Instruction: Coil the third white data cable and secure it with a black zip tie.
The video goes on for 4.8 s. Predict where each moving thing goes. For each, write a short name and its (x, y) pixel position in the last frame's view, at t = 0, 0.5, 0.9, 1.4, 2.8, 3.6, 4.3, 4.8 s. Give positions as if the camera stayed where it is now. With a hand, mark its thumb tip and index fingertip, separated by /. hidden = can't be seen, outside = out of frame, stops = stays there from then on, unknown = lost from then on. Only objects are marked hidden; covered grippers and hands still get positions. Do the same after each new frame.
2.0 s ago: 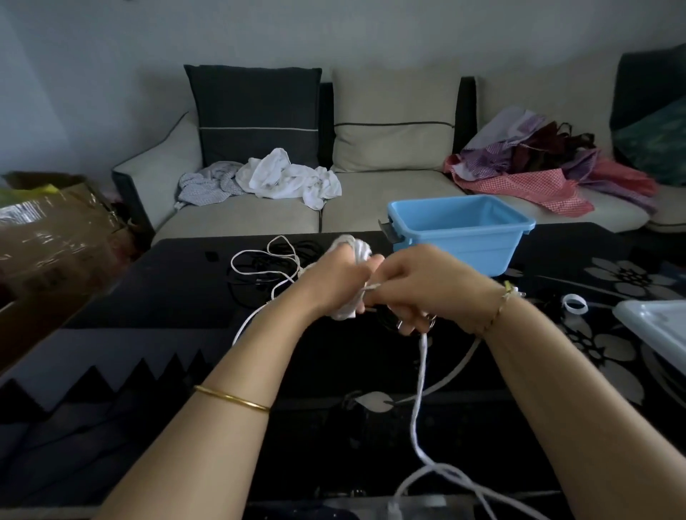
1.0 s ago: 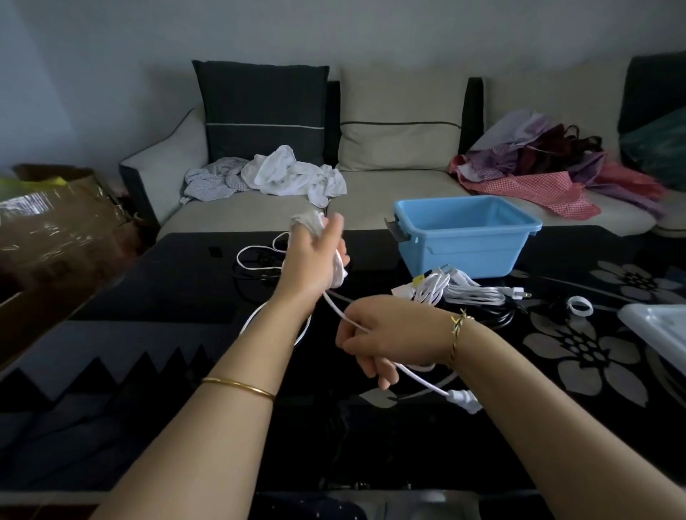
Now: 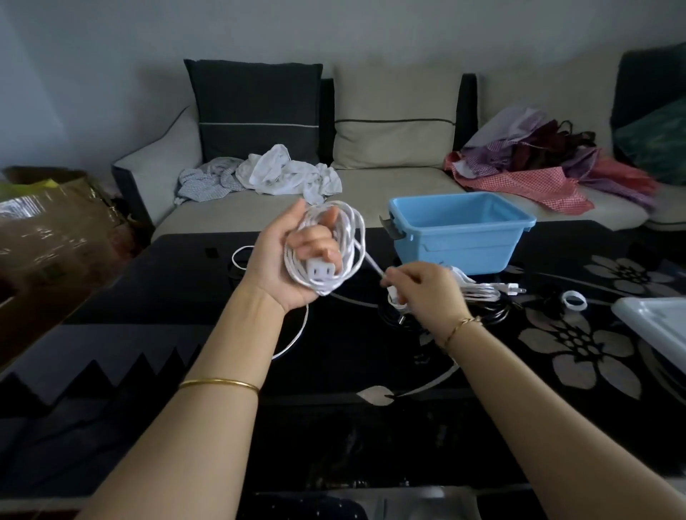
long white cable: (326, 252) (345, 258) (397, 322) (477, 335) (510, 334) (427, 297) (396, 304) (398, 302)
black cable tie: hidden hidden hidden hidden (549, 307) (448, 278) (399, 284) (406, 276)
left hand: (319, 198)/(345, 217) (361, 242)/(370, 274) (393, 229)/(415, 291) (489, 267)/(518, 320) (507, 298)/(502, 305) (419, 253)/(417, 265) (397, 248)/(398, 261) (397, 254)/(401, 260)
right hand: (389, 265)/(382, 283) (330, 306)/(322, 302) (382, 278)/(393, 275) (481, 286)/(486, 289) (553, 318)/(553, 310) (453, 275)/(445, 276) (410, 288)/(405, 287) (407, 276)/(422, 267)

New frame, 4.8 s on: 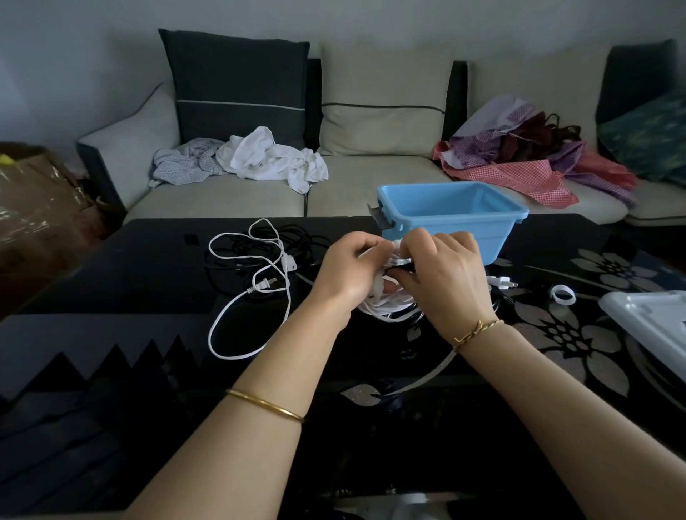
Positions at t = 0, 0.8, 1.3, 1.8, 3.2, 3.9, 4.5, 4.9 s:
long white cable: (387, 296) (390, 295) (391, 294) (392, 290) (398, 290) (410, 294) (413, 301) (407, 307)
black cable tie: (397, 268) (395, 263) (397, 258) (398, 254) (400, 259) (410, 255) (407, 255) (410, 272)
left hand: (387, 244)/(391, 251) (386, 233)/(384, 244) (390, 232)/(385, 242) (388, 233)/(392, 237) (377, 244)/(378, 244) (395, 254)/(394, 258) (400, 254)/(396, 195) (407, 260)/(407, 190)
right hand: (398, 268)/(414, 259) (392, 265)/(400, 257) (400, 259)/(405, 252) (398, 252)/(405, 247) (399, 256)/(402, 247) (402, 255)/(402, 248) (395, 244)/(403, 243) (391, 250)/(404, 256)

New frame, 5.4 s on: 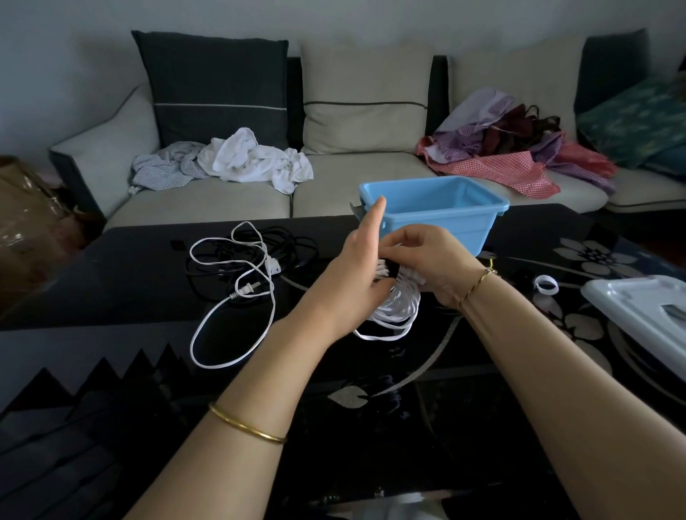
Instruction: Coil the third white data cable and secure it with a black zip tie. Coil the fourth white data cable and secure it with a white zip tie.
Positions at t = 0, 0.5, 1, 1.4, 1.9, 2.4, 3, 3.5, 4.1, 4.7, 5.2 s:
long white cable: (392, 307) (398, 309) (429, 330) (457, 331) (456, 330) (481, 330) stops
black cable tie: (390, 269) (392, 269) (425, 306) (446, 304) (449, 306) (447, 310) (445, 317) stops
shorter white cable: (237, 286) (237, 286) (237, 286) (237, 286) (237, 286) (234, 282) (261, 293) (289, 300) (254, 310) (253, 346) (282, 353)
left hand: (392, 275)/(381, 191) (395, 275)/(390, 235) (425, 294)/(421, 295) (453, 311)/(462, 312) (423, 300)/(422, 305) (262, 332)/(242, 317) (287, 348)/(299, 347) (222, 345)/(212, 329) (211, 323)/(235, 324) (182, 340)/(165, 324) (291, 306)/(282, 297)
right hand: (374, 251)/(381, 249) (390, 243)/(399, 240) (438, 319)/(428, 307) (471, 314)/(466, 309) (475, 308)/(495, 307) (384, 258)/(378, 254) (321, 257)/(307, 257) (347, 256)/(336, 263) (265, 275)/(260, 287) (285, 317)/(287, 327) (278, 256)/(277, 270)

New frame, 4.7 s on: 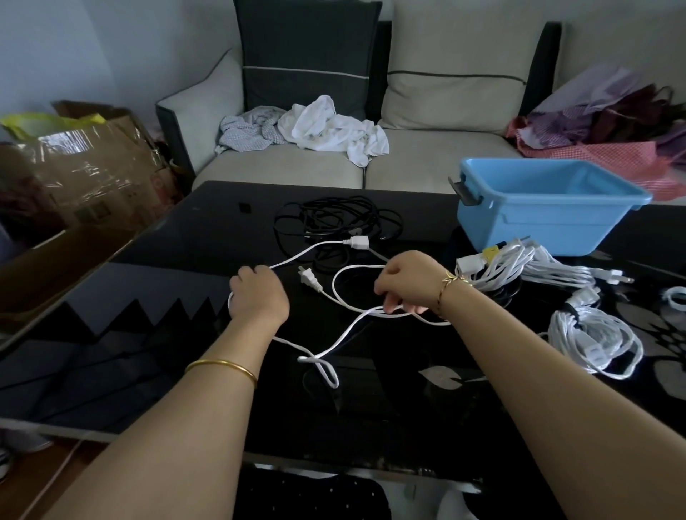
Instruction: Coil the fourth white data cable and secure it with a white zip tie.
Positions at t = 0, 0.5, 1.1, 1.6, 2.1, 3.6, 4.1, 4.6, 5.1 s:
shorter white cable: (338, 309) (378, 320) (416, 317) (411, 312) (427, 310) (410, 289) (415, 296) (420, 299) (411, 285)
left hand: (275, 291)/(260, 274) (398, 273)/(392, 263) (414, 205)/(436, 223) (370, 184)/(368, 171) (381, 182)/(403, 174) (399, 197)/(412, 181) (419, 226)/(408, 252) (426, 246)/(421, 272) (357, 149)/(391, 135)
right hand: (380, 285)/(380, 295) (385, 221)/(385, 236) (446, 189)/(440, 195) (396, 263)/(385, 278) (414, 261)/(411, 274) (428, 242)/(411, 246) (432, 245)/(432, 222) (480, 215)/(478, 217) (407, 257)/(394, 266)

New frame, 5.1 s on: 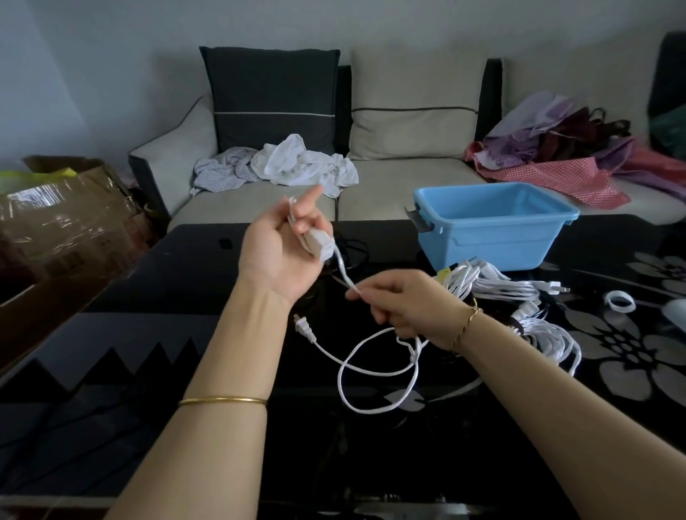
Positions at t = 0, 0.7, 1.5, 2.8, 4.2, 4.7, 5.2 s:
shorter white cable: (359, 316) (376, 320) (370, 306) (371, 304) (344, 286) (346, 256) (328, 266)
left hand: (302, 197)/(331, 182) (392, 253)/(395, 289) (334, 212)/(362, 232) (362, 243)/(370, 265) (356, 254)/(366, 279) (344, 206)/(390, 220) (330, 223)/(345, 251)
right hand: (359, 289)/(349, 298) (392, 248)/(392, 252) (416, 311)/(388, 313) (384, 234)/(379, 251) (376, 252)/(375, 259) (375, 253)/(366, 274) (344, 305)/(343, 327)

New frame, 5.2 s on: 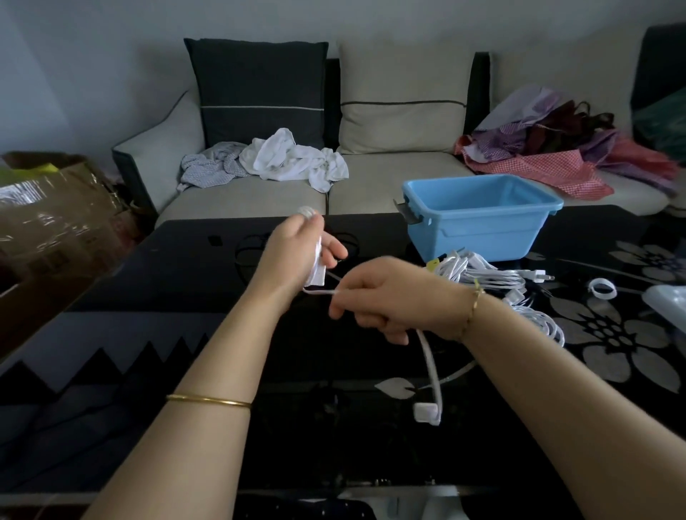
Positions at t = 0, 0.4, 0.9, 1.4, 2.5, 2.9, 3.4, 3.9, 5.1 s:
shorter white cable: (317, 257) (348, 266) (317, 250) (352, 282) (486, 284) (530, 271) (511, 266) (509, 269) (389, 278)
white cable tie: (602, 288) (602, 288) (602, 288) (602, 288) (602, 288) (602, 288) (594, 292) (586, 296) hidden
left hand: (319, 215)/(334, 242) (363, 217)/(397, 259) (304, 199)/(331, 202) (362, 247)/(372, 270) (511, 270)/(510, 266) (539, 235)/(529, 248) (492, 236)/(495, 242) (492, 239)/(494, 245) (384, 231)/(388, 237)
right hand: (334, 295)/(333, 317) (388, 214)/(390, 234) (331, 313)/(326, 308) (354, 273)/(359, 259) (497, 238)/(502, 241) (547, 223)/(551, 234) (580, 289)/(573, 272) (606, 308)/(608, 298) (401, 249)/(401, 247)

